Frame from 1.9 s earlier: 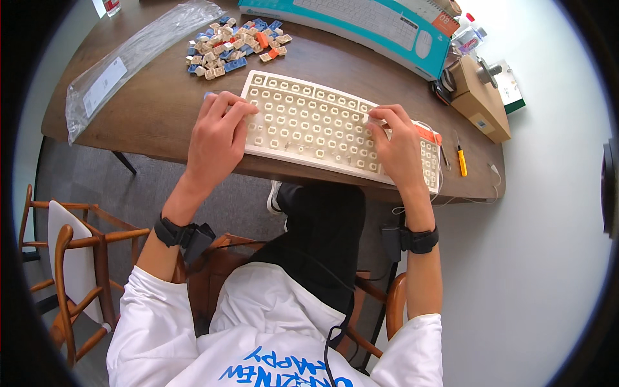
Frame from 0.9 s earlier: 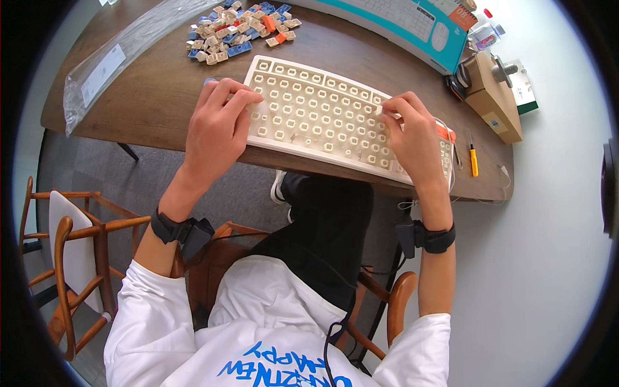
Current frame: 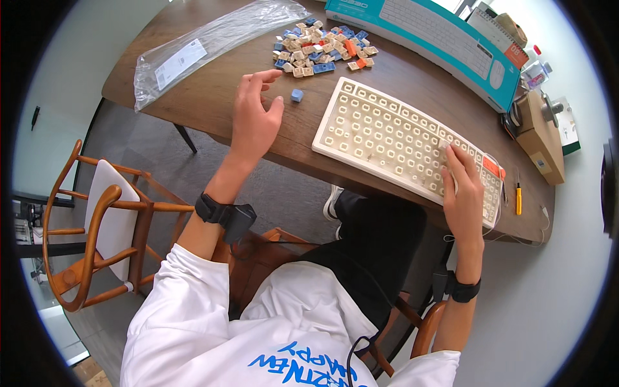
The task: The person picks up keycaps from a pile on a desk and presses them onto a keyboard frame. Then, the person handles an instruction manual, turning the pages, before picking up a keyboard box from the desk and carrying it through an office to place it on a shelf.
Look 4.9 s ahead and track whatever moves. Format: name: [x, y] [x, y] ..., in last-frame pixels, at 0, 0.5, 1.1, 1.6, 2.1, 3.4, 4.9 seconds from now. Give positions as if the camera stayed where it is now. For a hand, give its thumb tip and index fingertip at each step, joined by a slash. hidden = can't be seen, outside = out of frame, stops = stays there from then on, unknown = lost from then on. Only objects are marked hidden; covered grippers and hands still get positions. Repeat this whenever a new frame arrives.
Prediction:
white keycap: hidden hidden hidden [352, 45] [381, 86] hidden [311, 86]
left hand: [278, 97]/[280, 76] [290, 98]/[296, 80] [352, 61]/[353, 50] [350, 43]/[352, 39] [381, 77]/[396, 85] [377, 143]/[386, 131] [310, 86]/[309, 80]

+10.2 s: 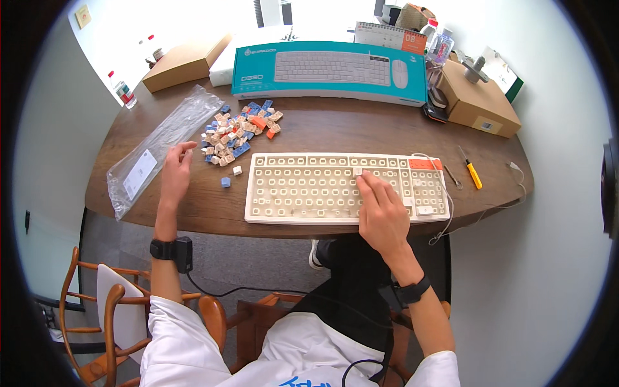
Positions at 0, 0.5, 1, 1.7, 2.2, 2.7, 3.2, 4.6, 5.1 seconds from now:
left hand: [190, 154]/[193, 147] [197, 168]/[197, 162] [197, 170]/[198, 163] [202, 175]/[201, 165] stops

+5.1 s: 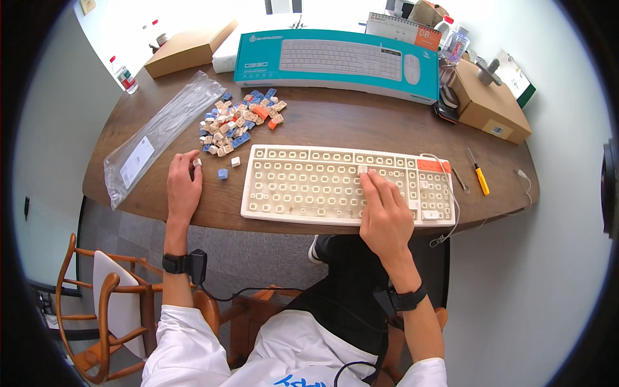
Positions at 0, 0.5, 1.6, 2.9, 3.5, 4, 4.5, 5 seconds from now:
left hand: [197, 166]/[197, 153] [202, 166]/[199, 158] [206, 165]/[200, 156] [125, 189]/[118, 192] [128, 159]/[112, 139] [131, 172]/[126, 165] [129, 172]/[128, 158] [128, 169]/[124, 159]

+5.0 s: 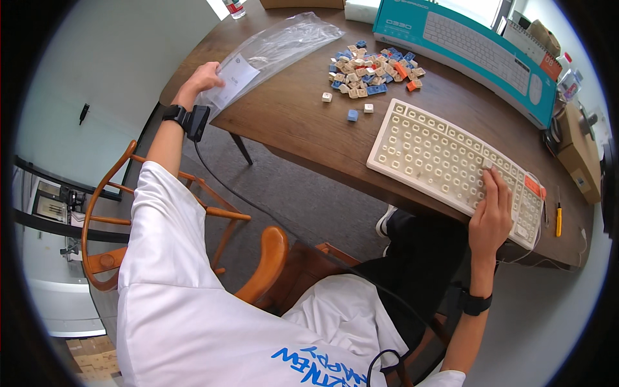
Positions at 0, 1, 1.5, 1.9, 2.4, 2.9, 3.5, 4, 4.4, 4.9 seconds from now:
long clear plastic bag: [268, 54] [263, 58] [251, 59] [246, 81] stops
white instruction manual: [232, 79] [235, 88] [226, 72] [209, 46] [218, 26] [420, 249] [403, 282] [419, 282] [401, 295] [404, 271]
left hand: [223, 87]/[220, 76] [222, 74]/[223, 69] [218, 49]/[212, 56] [199, 44]/[199, 35] [200, 29]/[185, 10] [417, 251]/[422, 221] [407, 274]/[408, 254] [403, 292]/[401, 223] [409, 320]/[418, 268] [382, 275]/[403, 236]
right hand: [491, 200]/[489, 171] [490, 198]/[488, 170] [490, 198]/[488, 171] [487, 198]/[488, 173] [485, 198]/[487, 175] [450, 298]/[437, 278] [424, 308]/[414, 295] [421, 308]/[421, 290] [384, 329]/[389, 321] [455, 290]/[437, 285]

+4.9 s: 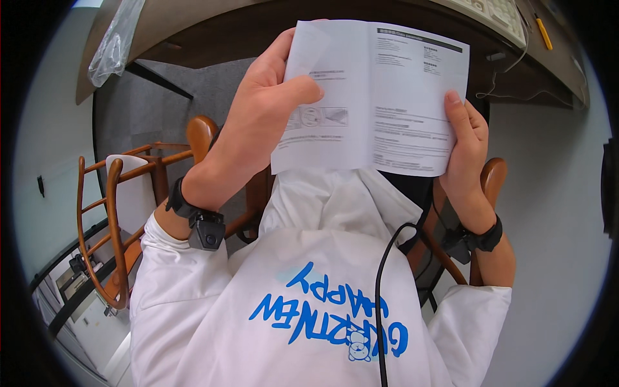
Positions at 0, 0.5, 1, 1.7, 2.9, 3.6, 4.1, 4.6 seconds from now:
white instruction manual: [370, 99] [371, 88] [352, 104] [350, 106] [404, 76] [392, 80] [391, 80] [395, 95]
left hand: [319, 89]/[332, 37] [309, 77]/[320, 38] [341, 106]/[354, 78] [319, 80]/[344, 68] [362, 101]/[360, 84] [362, 106]/[365, 90] [357, 101]/[361, 89] [378, 163]/[398, 112]
right hand: [450, 95]/[422, 99] [455, 90]/[429, 94] [396, 187]/[364, 140] [405, 135]/[417, 91] [438, 108]/[414, 80] [435, 106]/[414, 78] [440, 108]/[416, 84] [401, 128]/[388, 89]

